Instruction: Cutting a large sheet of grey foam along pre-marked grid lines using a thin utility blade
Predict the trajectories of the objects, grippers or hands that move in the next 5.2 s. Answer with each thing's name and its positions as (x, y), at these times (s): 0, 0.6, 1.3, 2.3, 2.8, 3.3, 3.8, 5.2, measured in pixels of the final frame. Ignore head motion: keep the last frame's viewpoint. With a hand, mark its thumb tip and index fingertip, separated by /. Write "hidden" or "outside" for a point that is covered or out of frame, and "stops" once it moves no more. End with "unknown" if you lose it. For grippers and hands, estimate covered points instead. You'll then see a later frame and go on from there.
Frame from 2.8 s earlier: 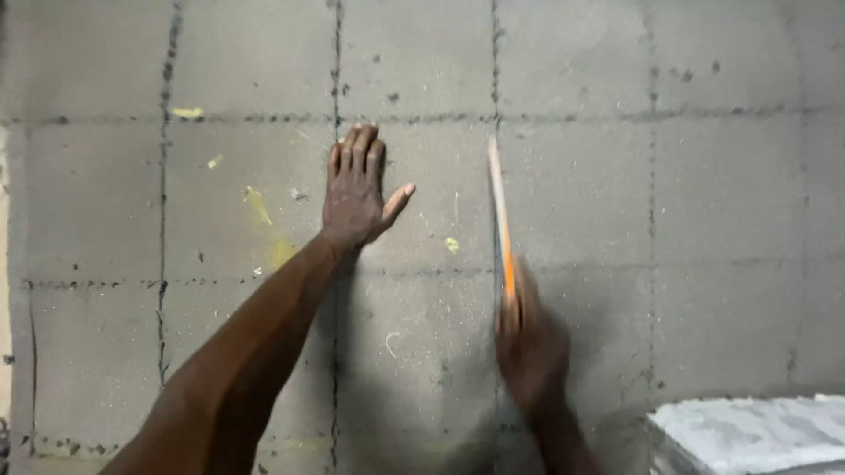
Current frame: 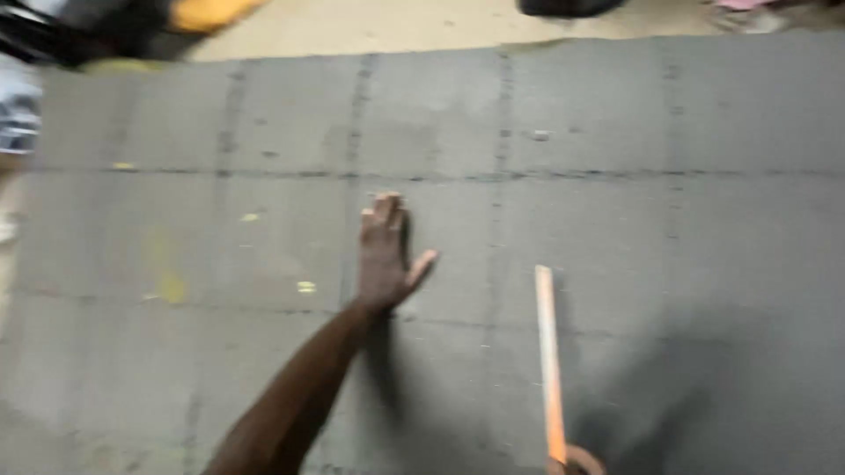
thin orange and silver hacksaw blade: (551, 376) (513, 73) (515, 56) (506, 172) (503, 236) (510, 211) (505, 271) (509, 388)
left hand: (438, 254)/(406, 205) (442, 260)/(407, 213) (443, 262)/(409, 214) (440, 256)/(407, 210) (437, 250)/(405, 206) (443, 249)/(409, 205) (369, 382)/(333, 363) (369, 367)/(342, 348)
right hand: (531, 427)/(537, 409) (517, 116)/(518, 92) (514, 74)/(531, 82) (510, 209)/(513, 179) (505, 286)/(506, 247) (509, 247)/(517, 212) (507, 313)/(510, 277) (504, 407)/(520, 372)

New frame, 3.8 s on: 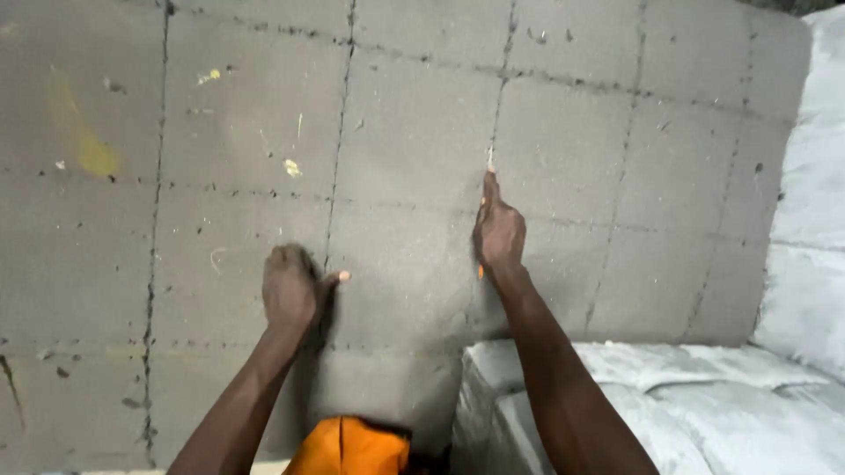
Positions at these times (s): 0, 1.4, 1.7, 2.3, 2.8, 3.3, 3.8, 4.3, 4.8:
thin orange and silver hacksaw blade: (490, 166) (491, 265) (487, 278) (488, 289) (483, 311) (496, 345) (496, 358) (490, 353) (526, 380)
left hand: (346, 274)/(302, 258) (345, 260)/(313, 242) (361, 258)/(309, 232) (363, 254)/(320, 236) (356, 253)/(319, 232) (364, 258)/(321, 232) (333, 245)/(332, 241) (325, 249)/(322, 248) (446, 333)/(416, 318)
right hand: (488, 205)/(493, 173) (489, 279)/(497, 253) (482, 294)/(487, 284) (497, 311)/(489, 286) (480, 318)/(475, 302) (493, 348)/(480, 332) (495, 361)/(472, 348) (484, 359)/(477, 346) (486, 344)/(477, 331)

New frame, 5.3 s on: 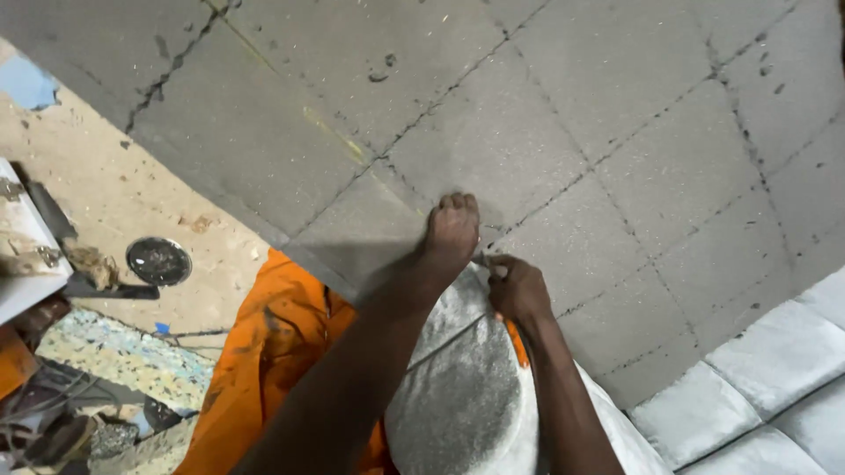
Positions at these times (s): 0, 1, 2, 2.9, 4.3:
thin orange and silver hacksaw blade: (510, 330) (517, 336) (542, 315) outside outside
left hand: (473, 217)/(465, 208) (471, 214)/(467, 207) (477, 249)/(462, 195) (621, 436)/(599, 391) outside/(599, 425)
right hand: (490, 282)/(487, 267) (483, 287)/(480, 277) (520, 340)/(554, 316) outside outside

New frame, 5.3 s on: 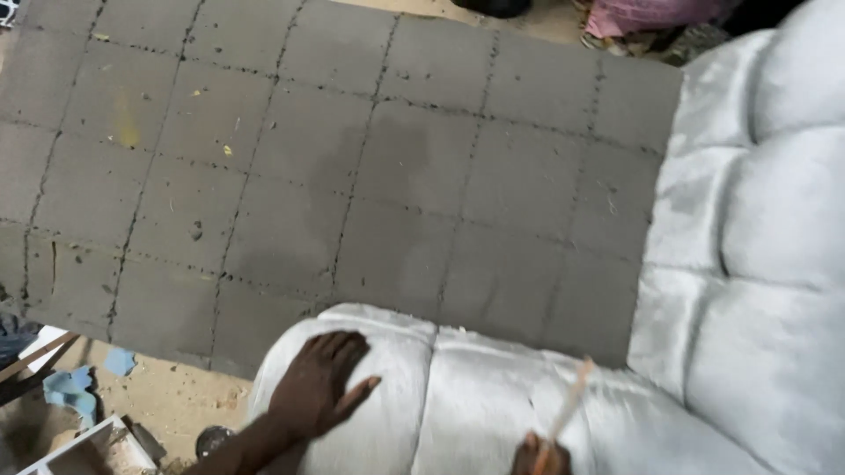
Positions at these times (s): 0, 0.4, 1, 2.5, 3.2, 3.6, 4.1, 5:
thin orange and silver hacksaw blade: hidden hidden hidden (501, 78) (499, 65) (497, 57) (493, 59) (494, 80)
left hand: (378, 378)/(368, 345) (382, 256)/(369, 236) (399, 171)/(377, 129) stops

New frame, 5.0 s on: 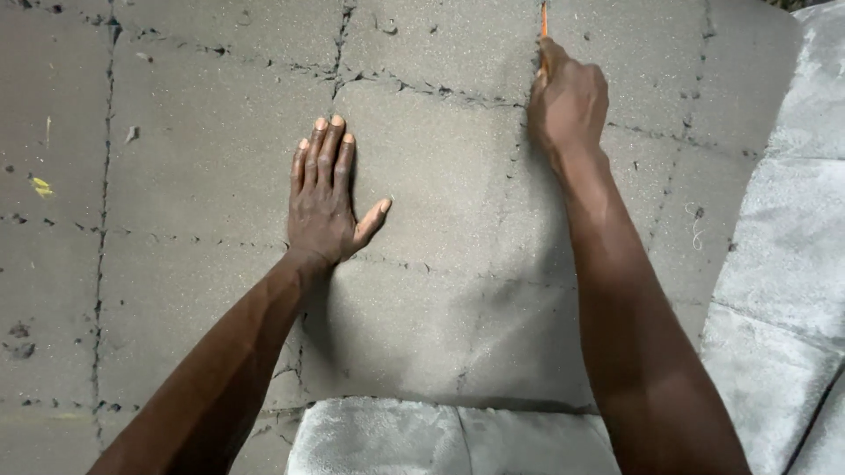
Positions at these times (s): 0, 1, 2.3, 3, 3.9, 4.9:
thin orange and silver hacksaw blade: (544, 32) (542, 54) (522, 154) (500, 258) (495, 296) (492, 333)
left hand: (390, 199)/(350, 136) (397, 202)/(354, 139) (398, 198)/(357, 140) (392, 201)/(351, 140) (392, 192)/(351, 126) (405, 296)/(368, 291)
right hand: (552, 57)/(542, 39) (532, 90)/(539, 57) (516, 201)/(524, 166) (495, 272)/(515, 239) (488, 340)/(502, 302) (494, 363)/(496, 330)

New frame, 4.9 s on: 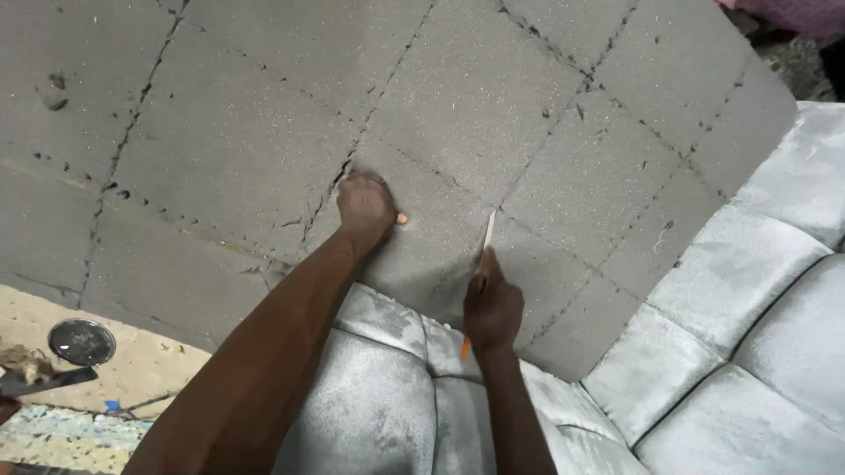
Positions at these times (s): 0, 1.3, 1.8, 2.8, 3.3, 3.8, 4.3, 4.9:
thin orange and silver hacksaw blade: (486, 251) (463, 299) (455, 310) (441, 326) (440, 325) (440, 335) (447, 348) (445, 350)
left hand: (406, 209)/(374, 192) (386, 204)/(378, 197) (404, 217)/(382, 194) (387, 186)/(384, 193) (388, 183)/(386, 193) (393, 188)/(391, 196) (408, 210)/(393, 197) (409, 212)/(390, 201)
right hand: (481, 274)/(488, 251) (456, 319)/(465, 293) (452, 329)/(457, 300) (444, 351)/(443, 320) (439, 332)/(442, 325) (437, 336)/(442, 335) (451, 352)/(451, 354) (439, 333)/(441, 334)

